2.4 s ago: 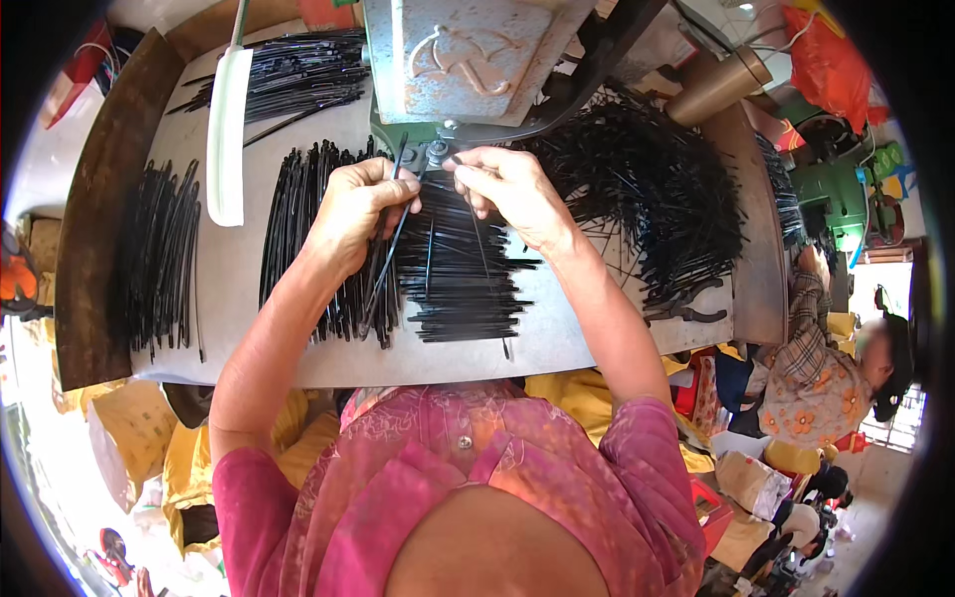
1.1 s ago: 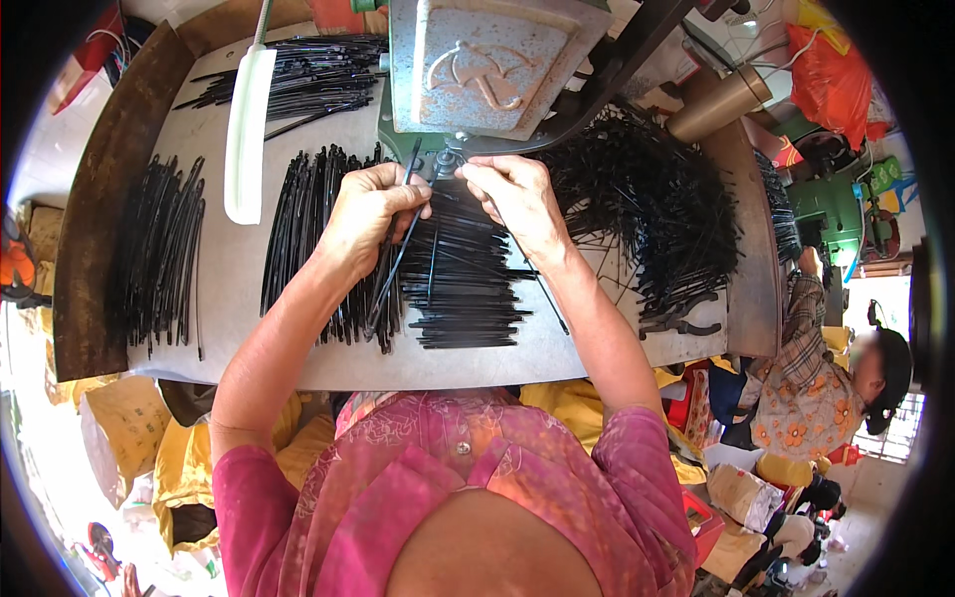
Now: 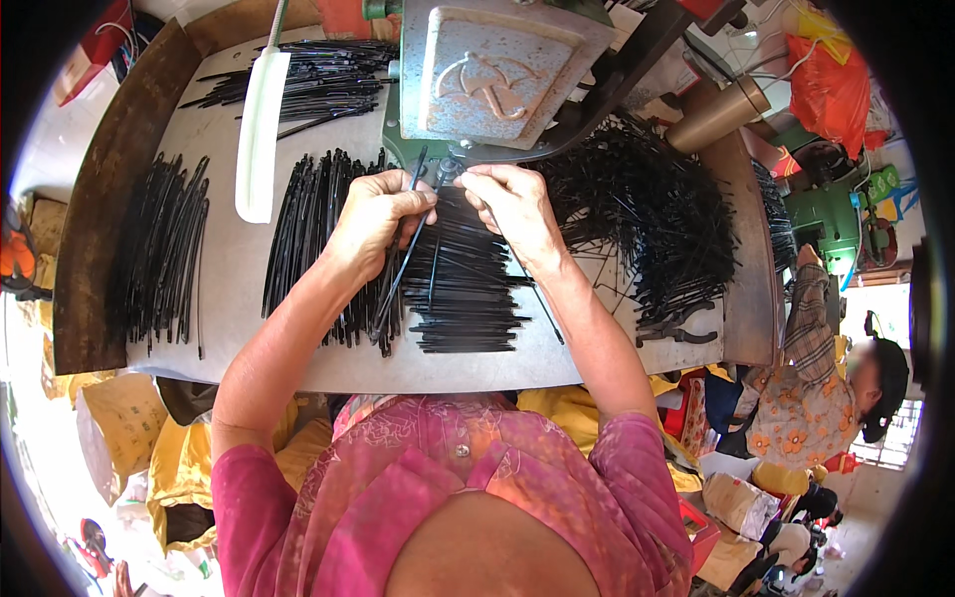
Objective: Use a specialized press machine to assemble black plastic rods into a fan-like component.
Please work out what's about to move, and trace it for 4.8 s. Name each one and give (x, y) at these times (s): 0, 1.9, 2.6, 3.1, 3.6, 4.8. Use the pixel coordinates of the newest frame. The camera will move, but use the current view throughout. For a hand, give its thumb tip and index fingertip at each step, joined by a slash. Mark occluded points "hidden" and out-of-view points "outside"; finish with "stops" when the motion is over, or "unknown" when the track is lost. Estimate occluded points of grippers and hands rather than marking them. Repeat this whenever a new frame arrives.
thin black rod: (524, 270) (467, 276) (453, 273) (450, 269) (440, 272) hidden
right hand: (470, 179)/(460, 185) (460, 182)/(452, 188) (458, 178)/(452, 187) (454, 174)/(447, 184) (512, 174)/(505, 177) (533, 191)/(533, 180)

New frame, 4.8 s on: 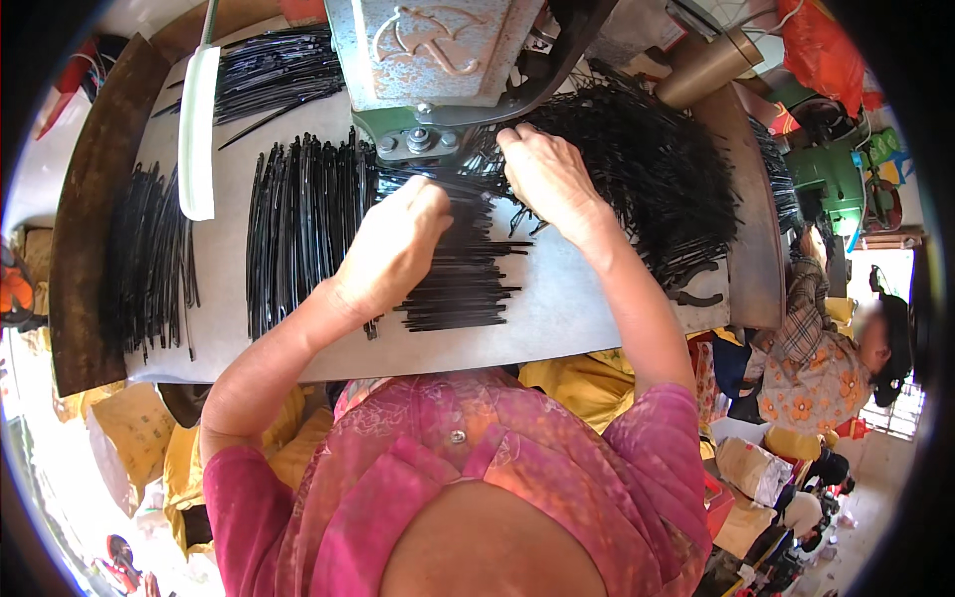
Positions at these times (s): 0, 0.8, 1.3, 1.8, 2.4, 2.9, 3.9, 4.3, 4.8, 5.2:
black folding rib assembly: hidden hidden hidden hidden (369, 204) (334, 196) (395, 148) (399, 148) (402, 200) (381, 223)
short black link rod: hidden (479, 178) (489, 173) (491, 176) (486, 200) (500, 196) (447, 148) (448, 149) (451, 179) (473, 172)
left hand: (438, 221)/(441, 207) (411, 186)/(416, 181) (426, 198)/(422, 203) (435, 206)/(414, 198) (380, 157)/(381, 171) (346, 161)/(348, 164) (394, 156)/(397, 145) (392, 152)/(392, 140) (380, 175)/(375, 159) (247, 198)/(239, 200)
right hand: (515, 155)/(514, 145) (467, 163)/(463, 160) (476, 174)/(478, 178) (481, 181)/(479, 187) (484, 203)/(481, 205) (496, 204)/(491, 205) (449, 155)/(448, 154) (449, 157)/(449, 160) (445, 152)/(439, 164) (484, 150)/(475, 157)

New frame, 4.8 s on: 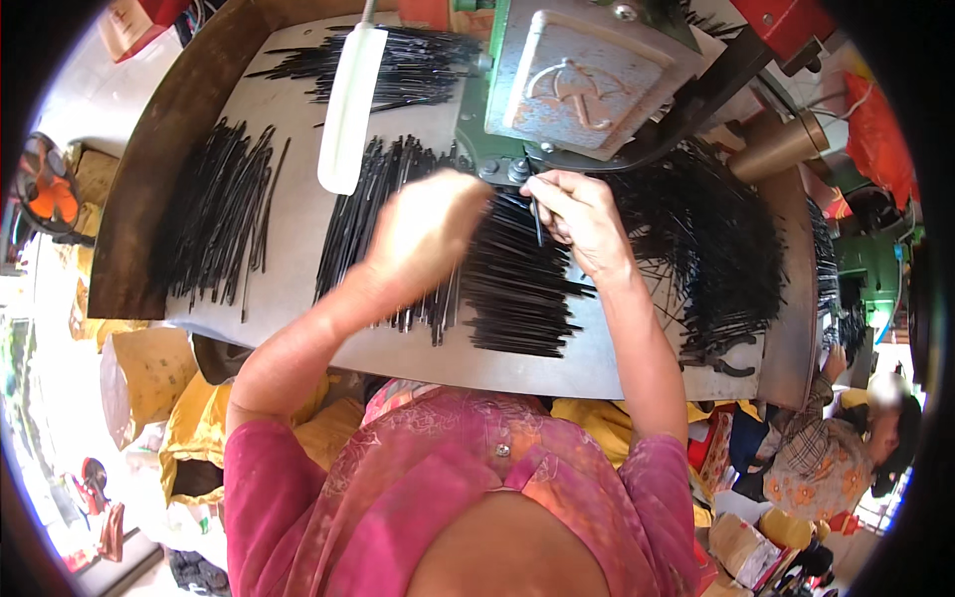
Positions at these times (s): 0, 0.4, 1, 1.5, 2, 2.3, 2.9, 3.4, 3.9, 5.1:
black folding rib assembly: (485, 221) (461, 238) (487, 172) (486, 173) (488, 170) (490, 166) (486, 246) (492, 161) (495, 157) (455, 251)
short black link rod: (536, 212) (555, 210) (571, 178) (567, 173) (567, 172) (569, 174) hidden hidden hidden hidden
left hand: (473, 193)/(470, 177) (329, 182)/(319, 182) (475, 189)/(482, 166) (477, 190)/(484, 168) (455, 200)/(479, 161) (458, 190)/(479, 159) (496, 252)/(488, 266) (516, 214)/(516, 206) (477, 147)/(484, 159) (489, 185)/(486, 192)
right hand: (536, 185)/(527, 195) (569, 191)/(560, 196) (569, 176)/(561, 171) (563, 169)/(554, 160) (560, 170)/(551, 161) (569, 172)/(564, 164) (503, 212)/(509, 223) (588, 167)/(569, 160) (585, 160)/(563, 160) (616, 225)/(613, 204)

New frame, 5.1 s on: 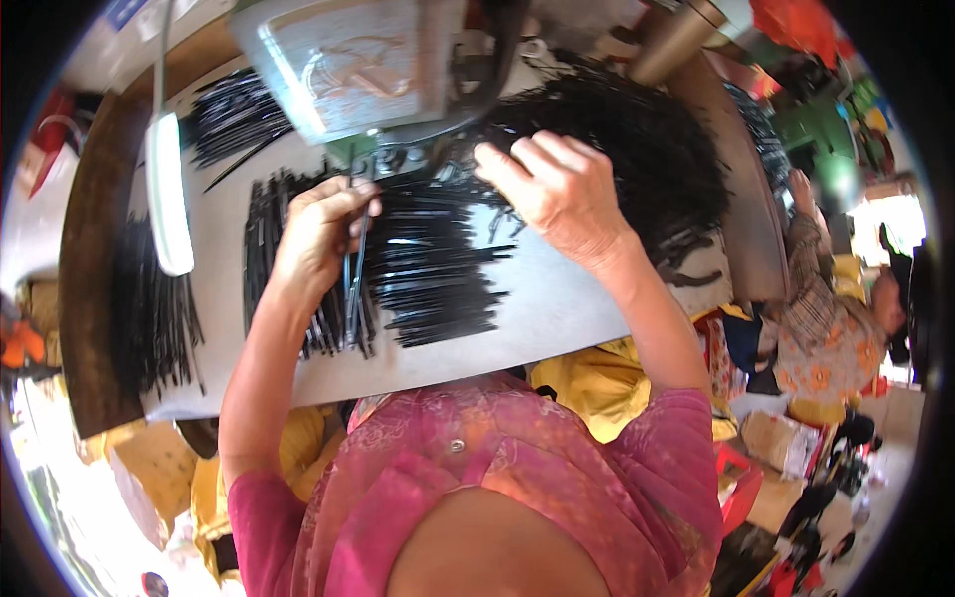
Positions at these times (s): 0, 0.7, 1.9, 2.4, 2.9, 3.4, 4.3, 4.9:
black folding rib assembly: (358, 261) (358, 258) (369, 257) (364, 259) (233, 299) (209, 302) stops
thin black rod: hidden (487, 237) (426, 257) (390, 265) hidden hidden hidden hidden
black folding rib assembly: hidden hidden hidden hidden (357, 243) (365, 224) (374, 169) (370, 168)
left hand: (367, 185)/(368, 193) (373, 194)/(374, 190) (384, 184)/(381, 193) (383, 180)/(363, 181) (231, 219)/(217, 203) (349, 238)/(343, 232) (365, 185)/(363, 169) (365, 182)/(362, 167)
right hand: (505, 176)/(494, 157) (401, 158)/(405, 173) (393, 161)/(399, 182) (424, 159)/(424, 171) (502, 187)/(501, 184) (463, 166)/(473, 160) (447, 138)/(438, 142) (440, 137)/(430, 132)

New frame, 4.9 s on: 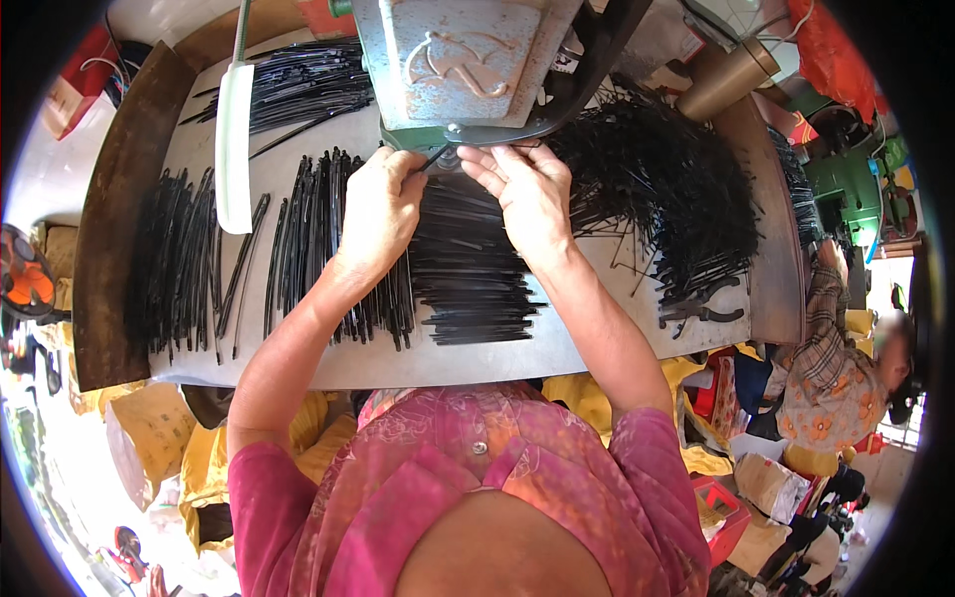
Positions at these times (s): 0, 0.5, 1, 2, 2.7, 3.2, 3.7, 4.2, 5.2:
black folding rib assembly: (428, 161) (429, 161) (429, 161) (466, 182) (470, 190) (444, 232) hidden hidden (459, 279)
short black link rod: (492, 146) (489, 148) (494, 148) hidden hidden (478, 209) (487, 229) (491, 229) (510, 225)
right hand: (502, 143)/(492, 136) (501, 144)/(490, 135) (498, 145)/(490, 141) (503, 162)/(495, 163) (502, 183)/(500, 185) (463, 207)/(462, 204) (486, 188)/(485, 192) (471, 210)/(490, 204) (517, 196)/(524, 189)

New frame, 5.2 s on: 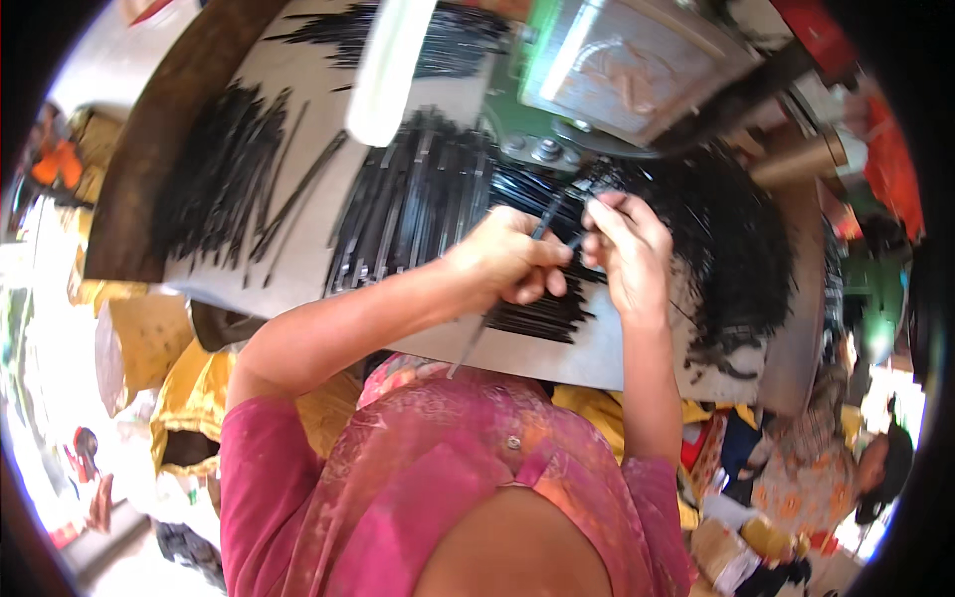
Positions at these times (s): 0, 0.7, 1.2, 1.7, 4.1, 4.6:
black folding rib assembly: (522, 269) (479, 158) (503, 148) (505, 142) (525, 133) (523, 135)
short black link rod: (582, 231) (580, 207) (575, 199) (571, 198) hidden hidden
left hand: (567, 250)/(564, 260) (476, 165)/(477, 148) (495, 158)/(502, 139) (480, 160)/(502, 135) (510, 124)/(518, 141) (510, 128)/(518, 144)
right hand: (597, 207)/(603, 202) (565, 170)/(566, 192) (563, 159)/(567, 187) (557, 160)/(562, 186) (607, 156)/(590, 148) (604, 156)/(587, 147)

